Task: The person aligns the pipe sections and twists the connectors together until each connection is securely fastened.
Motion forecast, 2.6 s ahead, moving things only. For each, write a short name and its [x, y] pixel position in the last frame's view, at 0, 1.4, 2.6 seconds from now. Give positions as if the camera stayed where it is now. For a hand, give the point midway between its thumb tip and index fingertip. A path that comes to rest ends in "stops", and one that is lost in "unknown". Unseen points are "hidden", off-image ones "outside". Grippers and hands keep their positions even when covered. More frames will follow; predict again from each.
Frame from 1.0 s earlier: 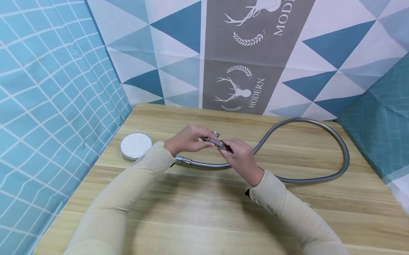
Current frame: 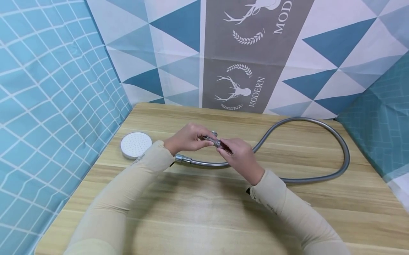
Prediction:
chrome valve connector: [212, 138] [206, 155] [198, 173]
left hand: [211, 144] [200, 158] [190, 177]
right hand: [214, 146] [210, 164] [203, 181]

